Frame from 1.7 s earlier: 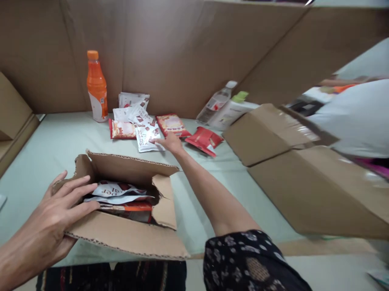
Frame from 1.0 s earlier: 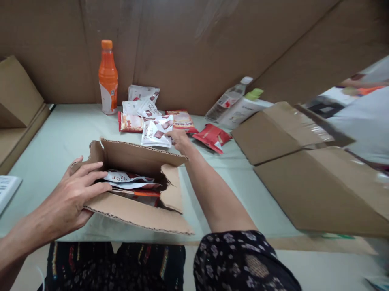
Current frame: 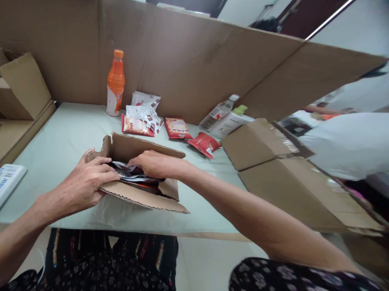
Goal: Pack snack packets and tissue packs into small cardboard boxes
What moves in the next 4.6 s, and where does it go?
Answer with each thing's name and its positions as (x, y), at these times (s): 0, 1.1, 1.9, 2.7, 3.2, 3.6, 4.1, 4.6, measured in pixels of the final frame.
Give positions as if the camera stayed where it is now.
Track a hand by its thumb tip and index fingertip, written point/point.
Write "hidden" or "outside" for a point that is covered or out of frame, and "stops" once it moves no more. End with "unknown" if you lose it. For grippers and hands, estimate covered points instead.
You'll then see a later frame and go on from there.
small taped cardboard box: (140, 178) (149, 167) (151, 168) (151, 166) (156, 169) (224, 157) (235, 133) (236, 140)
red snack bag: (204, 145) (204, 145) (208, 137) (164, 123) stops
left hand: (104, 183)/(120, 184) (110, 165)/(121, 149) (109, 168)/(127, 161) (114, 162)/(126, 161) (118, 163)/(126, 148) (135, 167)/(136, 160) (135, 170)/(139, 165) (137, 177)/(138, 168)
right hand: (142, 169)/(134, 176) (181, 185)/(164, 163) (205, 145)/(207, 138) (177, 186)/(163, 151) (167, 200)/(159, 171) (232, 171)/(240, 154) (239, 134)/(250, 129) (148, 174)/(146, 167)

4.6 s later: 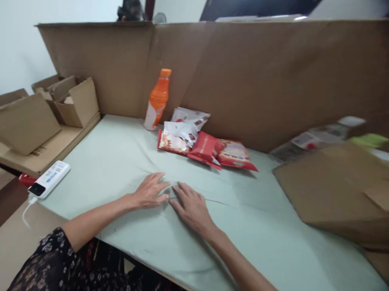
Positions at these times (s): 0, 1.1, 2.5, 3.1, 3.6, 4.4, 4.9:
red snack bag: (205, 150) (205, 150) (215, 139) outside (219, 266) outside outside
small cardboard box with clear tape: (27, 123) hidden (166, 178) (166, 178) (166, 178) (166, 178) (166, 191)
right hand: (178, 195)/(176, 186) (180, 186)/(175, 181) (229, 149)/(221, 147) outside outside/(214, 258) outside (216, 188)/(215, 187)

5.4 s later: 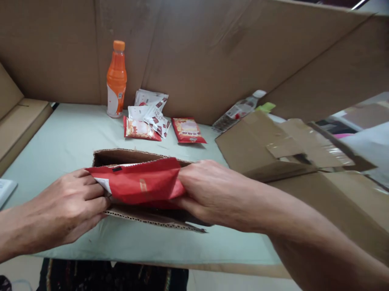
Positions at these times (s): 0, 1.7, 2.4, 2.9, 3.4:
red snack bag: (140, 183) (144, 196) stops
small cardboard box with clear tape: (143, 204) (148, 189) (149, 186) (146, 184) (150, 186)
white sachet with brown squares: (158, 121) (159, 127) (190, 113) (140, 179) (140, 185)
left hand: (107, 206)/(107, 214) (110, 203)/(128, 205) (112, 202)/(119, 208) (110, 200)/(112, 206) (111, 202)/(117, 202)
right hand: (171, 191)/(172, 198) (166, 134)/(163, 124) (185, 124)/(180, 123) (168, 182)/(159, 188) (157, 172)/(142, 174)

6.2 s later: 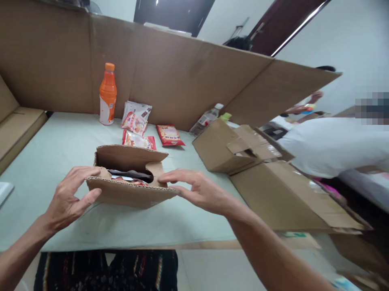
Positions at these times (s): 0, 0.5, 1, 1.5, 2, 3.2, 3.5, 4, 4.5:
small cardboard box with clear tape: (131, 179) (128, 180) (129, 177) (213, 187) (242, 184) stops
red snack bag with picture front: (170, 136) (170, 136) (170, 136) (170, 136) (170, 136) (166, 136) (155, 147) (129, 131) (132, 129)
left hand: (97, 187)/(102, 174) (97, 174)/(99, 157) (95, 176)/(105, 169) (108, 175)/(109, 166) (116, 185)/(117, 179) (116, 190)/(122, 185) (116, 193)/(121, 186) (122, 198)/(122, 191) (81, 169)/(79, 155)
right hand: (170, 184)/(158, 184) (160, 176)/(152, 151) (146, 200)/(133, 174) (231, 207)/(230, 187) (265, 191)/(277, 182) (163, 142)/(170, 133) (156, 152)/(158, 144) (125, 147)/(128, 140) (123, 161)/(124, 156)

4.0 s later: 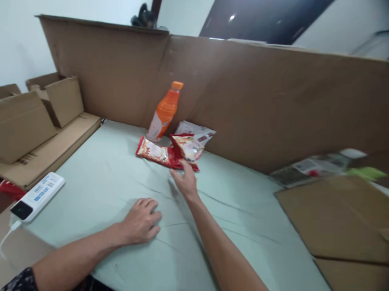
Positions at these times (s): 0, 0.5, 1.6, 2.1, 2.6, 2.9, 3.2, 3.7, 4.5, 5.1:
red snack bag with picture front: (184, 150) (189, 149) (189, 149) (189, 149) (189, 149) (189, 149) (185, 150) (210, 179) (209, 186) hidden
small cardboard box with torn flaps: (24, 125) (24, 125) (155, 197) (160, 206) (170, 217) (162, 226) (160, 229) (153, 218) (154, 213) (164, 210)
left hand: (158, 229)/(159, 219) (125, 182)/(125, 166) (121, 220)/(127, 229) (123, 227)/(139, 241) (124, 229)/(139, 246) (121, 233)/(143, 246) (121, 235)/(146, 245) (124, 228)/(141, 240) (127, 225)/(140, 239) (130, 225)/(132, 234)
right hand: (172, 167)/(177, 159) (165, 182)/(166, 175) (226, 190)/(199, 176) (273, 257)/(229, 221) (286, 227)/(255, 214) (204, 153)/(203, 153) (186, 155)/(188, 153) (220, 188)/(213, 181) (206, 180)/(202, 177) unknown

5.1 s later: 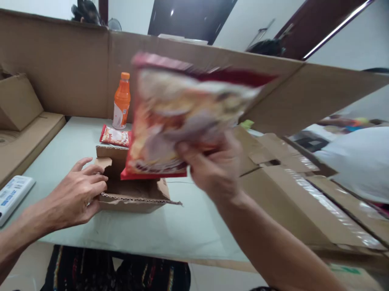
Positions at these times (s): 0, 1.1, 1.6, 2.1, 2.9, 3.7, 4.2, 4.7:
pink and white snack packet: (147, 126) (147, 126) (150, 133) (190, 117) (125, 175) hidden hidden hidden
small cardboard box with torn flaps: (134, 184) (139, 190) (139, 190) (140, 183) (135, 182) (132, 186) (132, 178) (205, 156)
left hand: (98, 193)/(101, 199) (113, 209)/(117, 203) (111, 202)/(122, 192) (112, 202)/(116, 201) (98, 197)/(114, 181) (100, 185)/(105, 167) (106, 178)/(115, 167) (146, 175)/(144, 160)

